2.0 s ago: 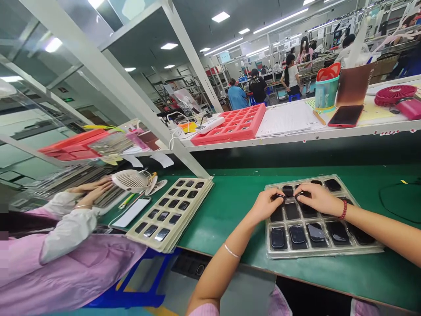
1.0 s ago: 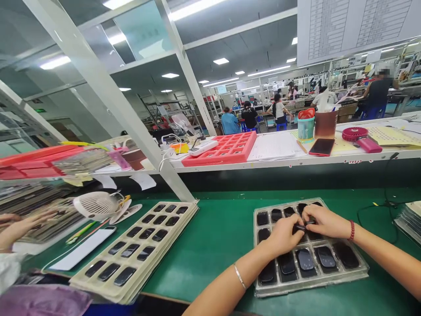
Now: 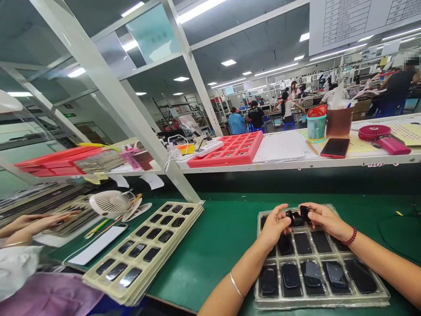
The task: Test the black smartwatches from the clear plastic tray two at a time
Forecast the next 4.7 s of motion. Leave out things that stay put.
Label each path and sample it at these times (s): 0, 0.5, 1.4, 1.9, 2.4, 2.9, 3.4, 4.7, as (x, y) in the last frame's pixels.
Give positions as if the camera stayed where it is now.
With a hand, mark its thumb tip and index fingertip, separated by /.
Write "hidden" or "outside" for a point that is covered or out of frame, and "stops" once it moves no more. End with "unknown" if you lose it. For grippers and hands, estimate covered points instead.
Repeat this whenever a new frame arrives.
black smartwatch: (305, 212) (304, 215) (305, 218) (305, 221) stops
left hand: (292, 218)/(288, 206) (291, 223)/(291, 209) (293, 223)/(293, 214) (293, 223)/(293, 216) (292, 223)/(293, 216) (292, 220)/(293, 219) (291, 224)/(293, 216) (290, 219)/(291, 213)
right hand: (307, 215)/(299, 207) (305, 218)/(297, 209) (304, 220)/(299, 216) (302, 223)/(297, 221) (302, 224)/(297, 221) (303, 219)/(298, 222) (304, 224)/(297, 219) (305, 221)/(297, 218)

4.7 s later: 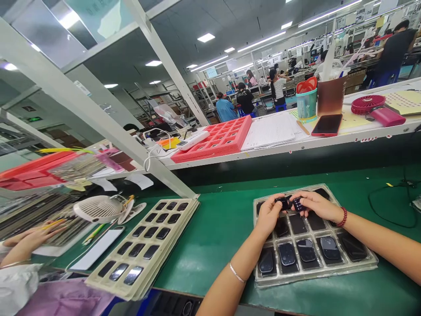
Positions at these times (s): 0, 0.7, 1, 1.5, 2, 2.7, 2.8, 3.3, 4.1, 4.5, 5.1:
left hand: (283, 202)/(285, 196) (285, 208)/(286, 198) (285, 208)/(286, 199) (285, 209)/(287, 199) (285, 208)/(285, 197) (285, 209)/(285, 197) (285, 208)/(285, 197) (285, 208)/(284, 197) (282, 212)/(285, 195) (285, 209)/(286, 198) (284, 204)/(284, 190)
right hand: (298, 203)/(291, 201) (298, 208)/(290, 202) (298, 208)/(289, 201) (298, 208)/(290, 203) (299, 209)/(290, 202) (299, 210)/(289, 204) (299, 209)/(289, 203) (300, 211)/(290, 204) (301, 213)/(289, 203) (299, 210)/(289, 203) (298, 203)/(287, 193)

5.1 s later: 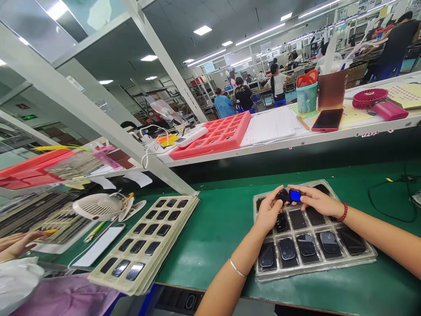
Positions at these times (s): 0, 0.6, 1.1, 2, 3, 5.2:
black smartwatch: (282, 196) (278, 196) (281, 194) (286, 196) (281, 194) (298, 220)
black smartwatch: (295, 196) (296, 196) (296, 194) (296, 197) (297, 194) (316, 217)
right hand: (298, 200)/(287, 190) (297, 198)/(289, 188) (298, 198)/(289, 189) (298, 202)/(289, 194) (299, 200)/(290, 190) (293, 206)/(293, 200)

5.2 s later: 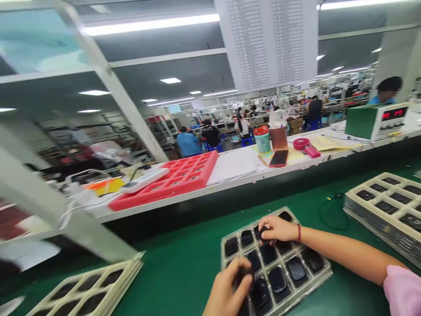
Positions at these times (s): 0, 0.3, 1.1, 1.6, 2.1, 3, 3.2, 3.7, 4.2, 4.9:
black smartwatch: hidden (247, 234) (252, 233) (253, 234) (254, 241) stops
right hand: (261, 238)/(261, 232) (262, 226)/(261, 226) (266, 230)/(258, 223) (266, 232)/(258, 224) (265, 227)/(263, 230) (264, 234)/(260, 233) (264, 234)/(260, 233) (264, 232)/(261, 234) (267, 234)/(259, 230) (267, 231)/(258, 230)

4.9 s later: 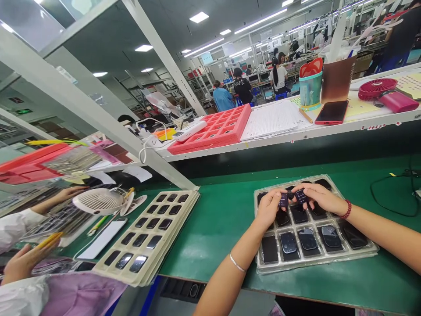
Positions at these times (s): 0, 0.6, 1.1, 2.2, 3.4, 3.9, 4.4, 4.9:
black smartwatch: (301, 197) (301, 193) (300, 197) (300, 194) (299, 196) (300, 195) (298, 189) (297, 197)
left hand: (283, 194)/(286, 192) (286, 202)/(285, 188) (286, 203)/(287, 190) (286, 203)/(286, 190) (287, 202)/(286, 190) (283, 205)/(286, 189) (285, 197)/(283, 182) (291, 204)/(286, 187)
right hand: (301, 196)/(291, 193) (303, 201)/(292, 188) (302, 201)/(291, 192) (303, 201)/(291, 190) (302, 201)/(291, 192) (305, 203)/(291, 192) (301, 195)/(291, 181) (299, 204)/(291, 193)

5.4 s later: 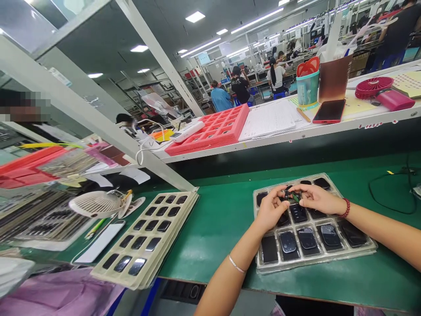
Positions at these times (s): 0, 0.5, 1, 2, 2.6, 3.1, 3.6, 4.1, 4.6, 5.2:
black smartwatch: (286, 194) (287, 194) (283, 198) (271, 248) stops
black smartwatch: (295, 197) (296, 196) (299, 196) (337, 207) (336, 211) hidden hidden hidden hidden hidden
black smartwatch: (287, 242) (287, 242) (287, 242) (287, 242) (286, 246) (285, 203) (281, 196) stops
black smartwatch: (307, 239) (307, 239) (307, 239) (307, 239) (307, 241) (295, 199) (299, 194) (297, 188) (299, 189) (301, 190)
left hand: (290, 202)/(287, 188) (291, 202)/(287, 188) (287, 202)/(287, 190) (276, 226)/(277, 228) (293, 262)/(287, 241) (288, 213)/(289, 203) (286, 194)/(285, 190) (284, 197)/(284, 183) (283, 192)/(283, 181) (285, 194)/(285, 186)
right hand: (298, 203)/(290, 193) (298, 203)/(290, 192) (300, 199)/(290, 190) (329, 211)/(324, 209) (314, 246)/(310, 242) (291, 199)/(290, 196) (295, 192)/(294, 192) (300, 188)/(291, 179) (300, 190)/(293, 182) (300, 194)/(292, 185)

